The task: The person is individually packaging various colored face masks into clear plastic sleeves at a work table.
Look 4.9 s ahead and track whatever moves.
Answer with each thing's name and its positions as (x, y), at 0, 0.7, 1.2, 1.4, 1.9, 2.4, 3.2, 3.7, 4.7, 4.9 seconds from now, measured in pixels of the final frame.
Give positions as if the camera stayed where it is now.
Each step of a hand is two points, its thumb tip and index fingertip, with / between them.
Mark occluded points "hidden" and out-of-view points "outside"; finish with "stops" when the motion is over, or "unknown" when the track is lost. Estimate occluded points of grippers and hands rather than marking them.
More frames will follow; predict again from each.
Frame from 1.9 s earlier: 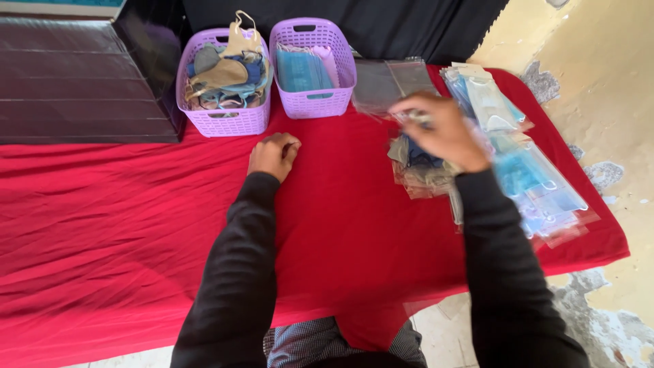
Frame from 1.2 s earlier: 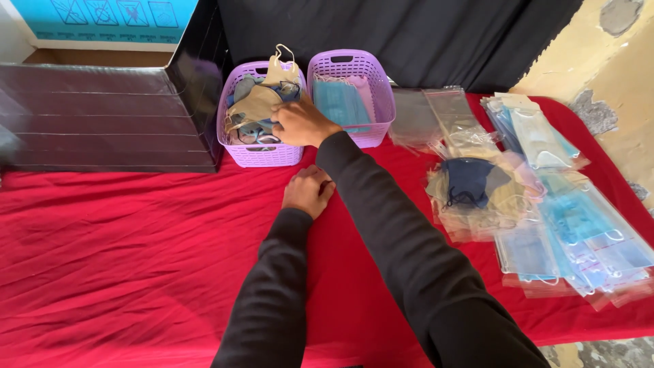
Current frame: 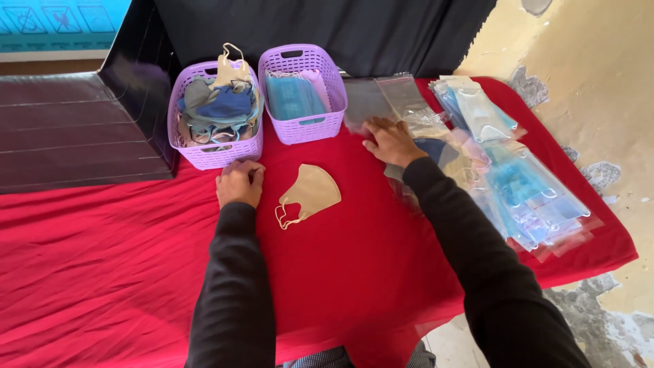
beige fabric face mask: (313, 190) (313, 190) (313, 190) (313, 190) (313, 190) (313, 190) (313, 184) (313, 181) (317, 177) (322, 179)
clear plastic sleeve: (368, 104) (371, 105) (373, 118) (330, 162) (317, 162) (314, 167) (295, 172) (261, 165) (300, 142) (303, 147)
left hand: (262, 171)/(260, 171) (263, 172)/(262, 170) (306, 163)/(288, 129) (335, 182)/(330, 172) (304, 160)/(300, 155) (302, 154)/(297, 152) (273, 153)/(265, 135) (242, 149)/(222, 129) (287, 166)/(292, 127) (305, 173)/(314, 134)
right hand: (364, 142)/(362, 125) (367, 110)/(387, 111) (391, 113)/(385, 113) (358, 150)/(353, 149) (354, 160)/(358, 155) (343, 168)/(340, 166) (310, 207)/(292, 194) (327, 180)/(325, 170) (330, 169)/(329, 167) (330, 168)/(332, 165)

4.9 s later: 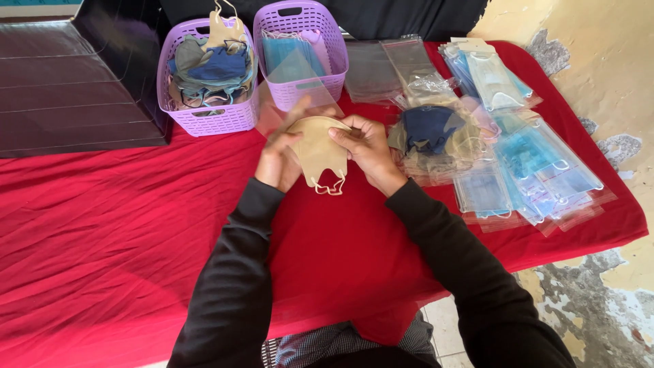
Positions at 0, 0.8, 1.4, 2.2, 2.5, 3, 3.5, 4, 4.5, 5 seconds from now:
beige fabric face mask: (320, 144) (314, 133) (321, 139) (314, 123) (318, 119) (323, 115) (319, 106) (329, 113) (325, 139) (320, 139)
clear plastic sleeve: (299, 108) (296, 118) (304, 115) (306, 115) (316, 115) (323, 108) (319, 102) (324, 107) (317, 137) (315, 138)
left hand: (301, 135)/(311, 94) (297, 129)/(301, 109) (299, 132)/(298, 96) (303, 129)/(298, 92) (303, 128)/(302, 94) (293, 122)/(300, 98) (285, 119)/(289, 90) (289, 126)/(300, 102) (297, 131)/(309, 116) (304, 131)/(311, 119)
right hand: (329, 132)/(331, 129) (335, 132)/(342, 133) (337, 123)/(344, 133) (335, 129)/(336, 129) (339, 118)/(340, 126) (350, 118)/(353, 117) (356, 119)/(364, 99) (365, 112)/(362, 105) (353, 120)/(351, 112) (357, 117)/(355, 106)

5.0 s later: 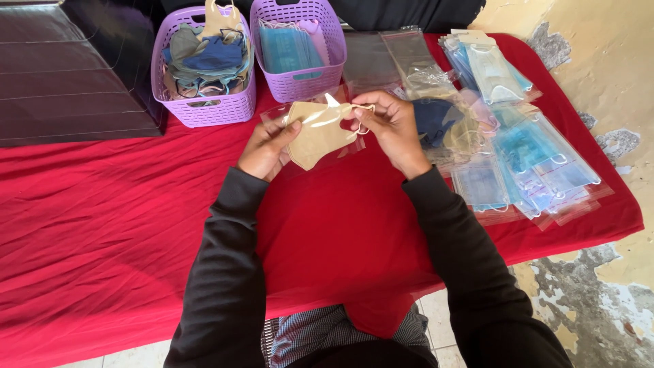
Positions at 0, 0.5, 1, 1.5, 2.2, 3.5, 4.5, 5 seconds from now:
left hand: (302, 124)/(309, 112) (293, 119)/(301, 106) (297, 118)/(305, 107) (297, 112)/(304, 103) (294, 108)/(303, 103) (308, 129)/(289, 92) (310, 132)/(283, 86) (306, 125)/(310, 106)
right hand: (355, 110)/(354, 98) (356, 117)/(353, 99) (351, 119)/(348, 108) (354, 128)/(339, 111) (352, 130)/(336, 122) (346, 138)/(329, 123) (343, 143)/(326, 126) (343, 141)/(330, 122)

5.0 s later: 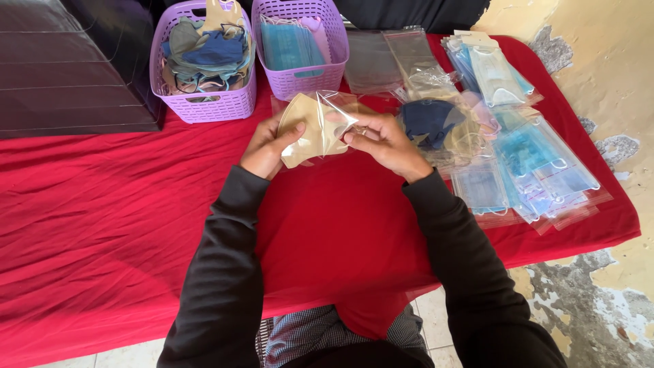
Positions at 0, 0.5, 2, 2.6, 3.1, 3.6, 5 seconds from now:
beige fabric face mask: (310, 129) (307, 135) (313, 123) (314, 119) (313, 125) (308, 120) (449, 114)
clear plastic sleeve: (316, 127) (312, 133) (323, 122) (321, 117) (316, 124) (306, 120) (448, 117)
left hand: (307, 125)/(311, 105) (303, 120)/(303, 110) (306, 120)/(308, 103) (300, 111)/(306, 102) (303, 113)/(306, 108) (293, 107)/(300, 101) (291, 122)/(298, 113)
right hand: (344, 142)/(332, 121) (340, 142)/(329, 121) (337, 144)/(325, 111) (341, 121)/(347, 96) (343, 120)/(339, 111) (341, 118)/(344, 101) (438, 151)/(437, 138)

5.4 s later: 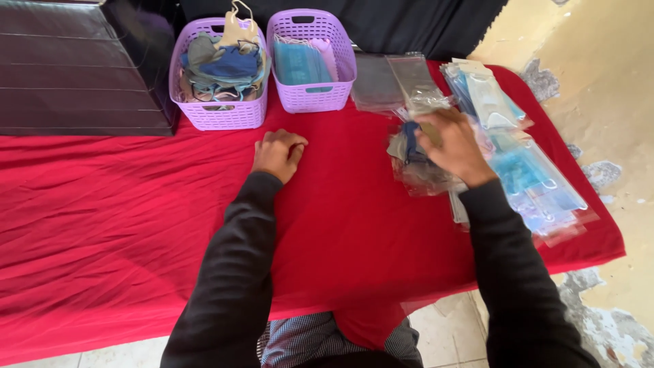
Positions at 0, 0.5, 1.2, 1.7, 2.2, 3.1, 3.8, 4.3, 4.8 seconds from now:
beige fabric face mask: (433, 130) (449, 137) stops
clear plastic sleeve: (433, 130) (448, 139) stops
blue fabric face mask: (231, 64) (231, 64) (231, 64) (231, 64) (229, 65) (311, 119) (324, 125) (365, 114) (362, 140)
clear plastic sleeve: hidden (373, 80) (375, 68) (328, 167) (333, 176) (333, 176) (333, 176) (305, 144) (318, 118)
left hand: (302, 148)/(305, 145) (301, 149)/(304, 148) (300, 145)/(304, 142) (310, 162)/(308, 138) (309, 146)/(307, 142) (258, 106)/(297, 108) (332, 142)/(323, 141) (294, 141)/(282, 146) (308, 135)/(299, 128)
right hand: (415, 133)/(413, 122) (367, 100)/(369, 96) (387, 80)/(381, 86) (338, 174)/(328, 153) (259, 90)/(256, 76) (332, 103)/(336, 87) (329, 135)/(331, 131) (375, 118)/(372, 115) (347, 137)/(357, 103)

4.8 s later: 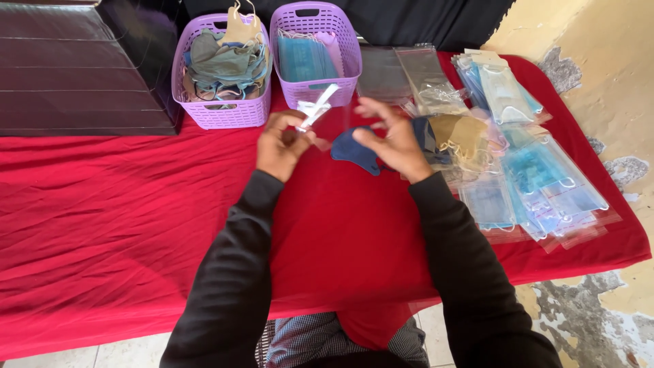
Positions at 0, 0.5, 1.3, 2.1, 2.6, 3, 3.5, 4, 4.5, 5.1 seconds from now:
blue fabric face mask: (354, 149) (354, 149) (354, 149) (354, 149) (354, 149) (352, 145) (361, 128) (333, 133) stops
clear plastic sleeve: (321, 116) (328, 131) (327, 122) (296, 135) (298, 130) (275, 132) (277, 132) (284, 131) (306, 120) (310, 113)
left hand: (311, 133)/(302, 126) (314, 133)/(297, 105) (309, 123)/(286, 100) (280, 118)/(273, 92) (279, 117)/(262, 91) (245, 111)/(228, 87) (244, 110)/(228, 82) (269, 122)/(246, 83) (285, 120)/(281, 87) (307, 130)/(310, 98)
right hand: (352, 135)/(362, 99) (356, 129)/(357, 131) (361, 120)/(361, 124) (308, 174)/(292, 143) (310, 184)/(298, 153) (353, 141)/(379, 130) (364, 128)/(372, 99) (336, 134)/(348, 116) (333, 134)/(341, 115) (331, 129)/(337, 135)

